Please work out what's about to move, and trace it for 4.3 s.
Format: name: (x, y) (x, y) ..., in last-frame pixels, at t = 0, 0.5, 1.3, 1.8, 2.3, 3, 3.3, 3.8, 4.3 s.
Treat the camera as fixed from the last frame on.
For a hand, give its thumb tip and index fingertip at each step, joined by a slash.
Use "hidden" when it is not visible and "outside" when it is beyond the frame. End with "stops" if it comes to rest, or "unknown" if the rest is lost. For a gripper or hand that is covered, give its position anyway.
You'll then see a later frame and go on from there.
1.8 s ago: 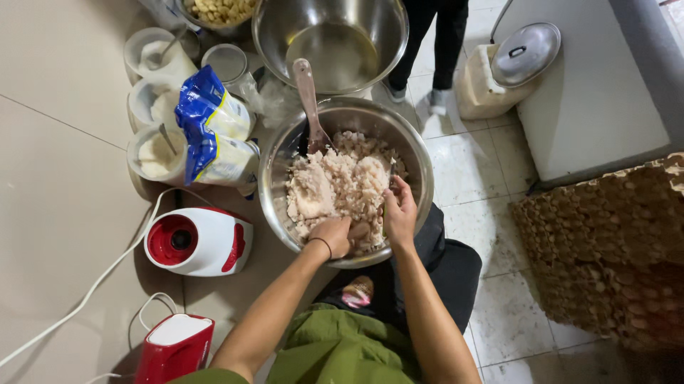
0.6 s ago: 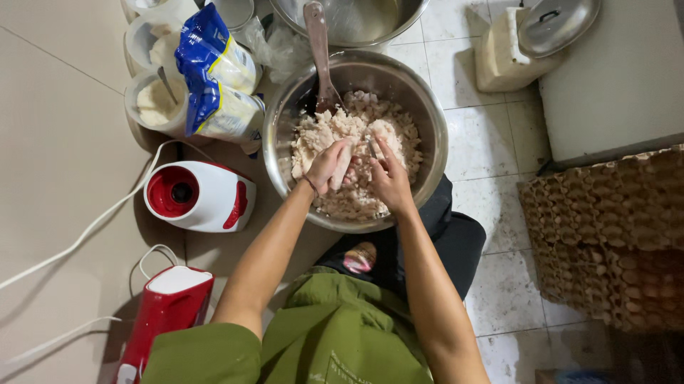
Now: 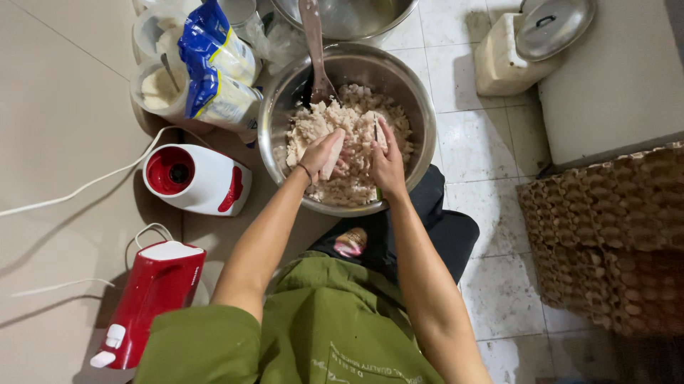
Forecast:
small knife with green handle: (376, 143) (372, 151) (349, 148) (348, 142) (353, 140) (352, 148) (360, 141) (344, 144) (350, 145)
pale pink chunk of meat: (332, 156) (331, 169) (331, 160) (336, 157) (335, 154) (327, 162) (324, 153) (334, 147) (341, 144)
left hand: (340, 129)/(344, 137) (338, 146)/(341, 157) (334, 135)/(341, 133) (343, 141)/(348, 143) (341, 132)/(346, 137) (344, 134)/(335, 143) (330, 114)/(329, 135) (335, 125)/(344, 147) (339, 134)/(345, 146)
right hand: (375, 141)/(381, 119) (368, 153)/(374, 134) (350, 149)/(354, 119) (348, 146)/(352, 121) (354, 145)/(362, 124) (339, 159)/(357, 116) (352, 143)/(360, 119) (345, 148)/(349, 124) (350, 147)/(351, 129)

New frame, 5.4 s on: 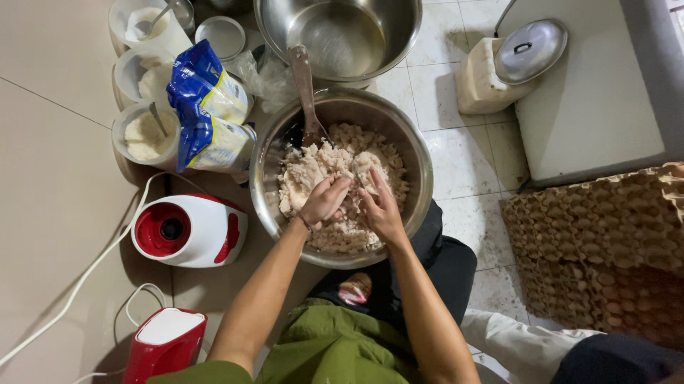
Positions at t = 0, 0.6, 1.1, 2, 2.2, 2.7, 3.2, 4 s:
small knife with green handle: (360, 189) (350, 194) (346, 195) (361, 193) (344, 197) (358, 188) (353, 192) (344, 195)
left hand: (350, 179)/(349, 184) (344, 178)/(353, 195) (350, 170)/(355, 186) (342, 177)/(345, 181) (337, 183)/(346, 189) (346, 184)/(349, 200) (346, 184)/(350, 198) (343, 175)/(350, 192)
right hand: (362, 188)/(370, 164) (351, 198)/(355, 175) (348, 203)/(353, 172) (357, 195)/(366, 169) (350, 202)/(358, 170) (359, 191)/(357, 175) (353, 197)/(355, 173) (347, 201)/(356, 167)

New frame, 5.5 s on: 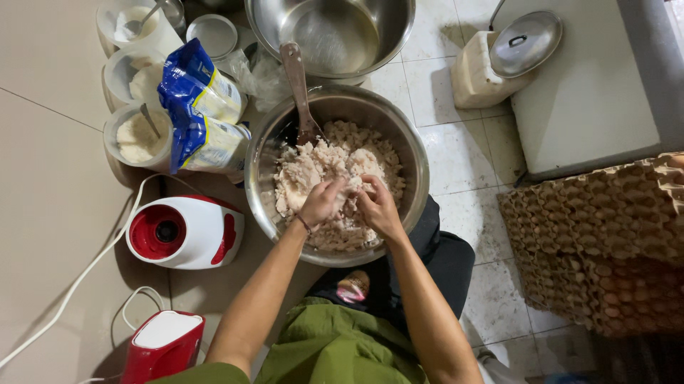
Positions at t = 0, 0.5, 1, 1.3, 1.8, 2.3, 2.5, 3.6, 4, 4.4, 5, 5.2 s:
small knife with green handle: (356, 191) (354, 190) (350, 193) (343, 193) (344, 195) (354, 191) (359, 189) (344, 197) (355, 187) (355, 186) (343, 195) (345, 193)
pale pink chunk of meat: (340, 199) (338, 195) (323, 195) (331, 197) (336, 193) (335, 197) (330, 196) (339, 191) (342, 199) (335, 194) (340, 189) (341, 194)
left hand: (344, 181)/(347, 192) (347, 189)/(346, 194) (334, 165)/(323, 166) (332, 174)/(338, 181) (340, 179)/(348, 191) (345, 177)/(344, 178) (338, 178)/(340, 179) (339, 178)/(346, 188) (345, 184)/(352, 192) (338, 180)/(343, 192) (340, 179)/(346, 202) (344, 182)/(348, 202)
right hand: (358, 190)/(354, 180) (350, 204)/(365, 161) (344, 206)/(350, 169) (347, 197)/(350, 167) (345, 201)/(347, 173) (354, 190)/(354, 169) (358, 187)/(363, 182) (346, 202)/(349, 169) (354, 193)/(352, 179) (358, 190)/(363, 172) (344, 200)/(348, 169) (346, 198)/(348, 178)

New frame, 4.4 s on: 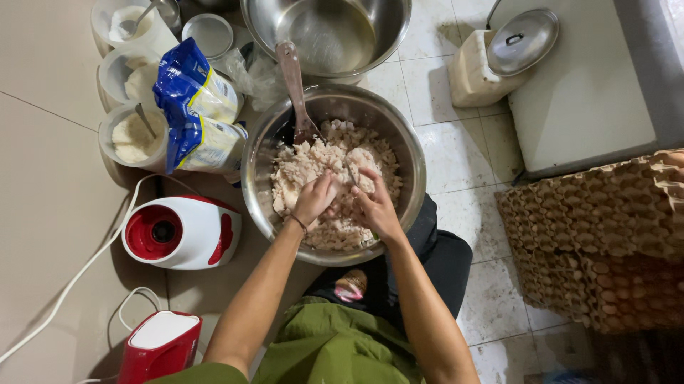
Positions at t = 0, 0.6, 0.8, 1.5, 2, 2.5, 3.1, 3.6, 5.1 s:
small knife with green handle: (353, 185) (340, 194) (343, 192) (341, 195) (343, 190) (341, 196) (356, 184) (342, 194) (356, 184)
right hand: (356, 189)/(360, 171) (341, 199)/(345, 168) (343, 197)/(345, 177) (347, 197)/(351, 161) (346, 196)/(347, 176) (344, 202)/(349, 167) (353, 189)/(355, 179) (344, 200)/(348, 169) (359, 188)/(357, 176)

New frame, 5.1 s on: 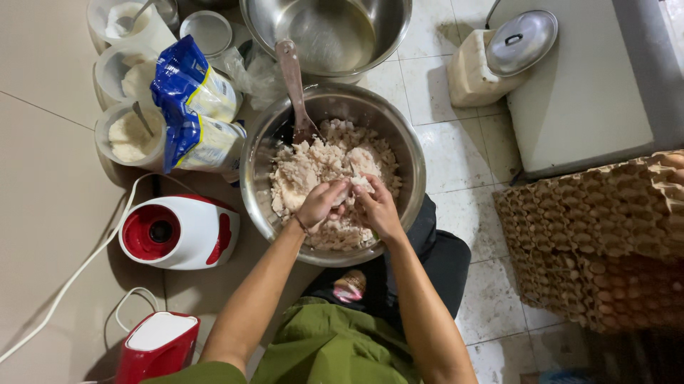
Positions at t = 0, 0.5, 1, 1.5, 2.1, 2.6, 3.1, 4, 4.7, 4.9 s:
small knife with green handle: (355, 183) (338, 195) (342, 191) (341, 194) (350, 186) (341, 191) (357, 180) (337, 196) stops
left hand: (346, 180)/(350, 192) (333, 174)/(338, 174) (334, 180)/(342, 188) (338, 182)/(346, 201) (346, 180)/(344, 207) (338, 171)/(343, 198) (338, 173)/(343, 185) (338, 177)/(345, 193) (339, 180)/(343, 193) (337, 179)/(344, 187)
right hand: (357, 187)/(355, 175) (341, 198)/(347, 161) (346, 197)/(344, 173) (346, 198)/(347, 170) (351, 189)/(349, 178) (345, 197)/(346, 172) (359, 184)/(357, 169) (341, 205)/(346, 170) stops

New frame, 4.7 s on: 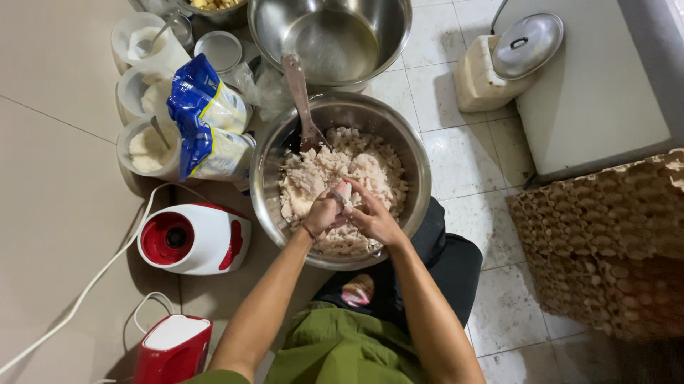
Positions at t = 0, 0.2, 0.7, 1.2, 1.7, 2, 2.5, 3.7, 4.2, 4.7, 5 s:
small knife with green handle: (341, 202) (339, 198) (351, 188) (354, 189) (355, 197) (356, 194) (364, 196) (356, 194) (361, 184) (347, 194) (344, 198)
pale pink chunk of meat: (342, 194) (342, 192) (343, 205) (341, 203) (327, 193) (338, 205) (329, 194) (345, 198) (339, 200) (339, 193) (341, 192)
left hand: (343, 185)/(347, 198) (342, 184)/(349, 192) (349, 188)/(350, 199) (364, 206)/(355, 203) (345, 173)/(336, 182) (360, 193)/(350, 198) (341, 173)/(332, 175) (348, 182)/(351, 202) (342, 183)/(343, 184) (340, 184)/(345, 201) (342, 182)/(348, 210)
right hand: (346, 206)/(345, 176) (345, 206)/(345, 174) (355, 195)/(353, 187) (356, 206)/(369, 162) (351, 210)/(359, 159) (350, 210)/(361, 163) (354, 195)/(355, 176) (358, 197)/(355, 180) (360, 191)/(369, 183) (356, 199)/(355, 173) (350, 205)/(351, 175)

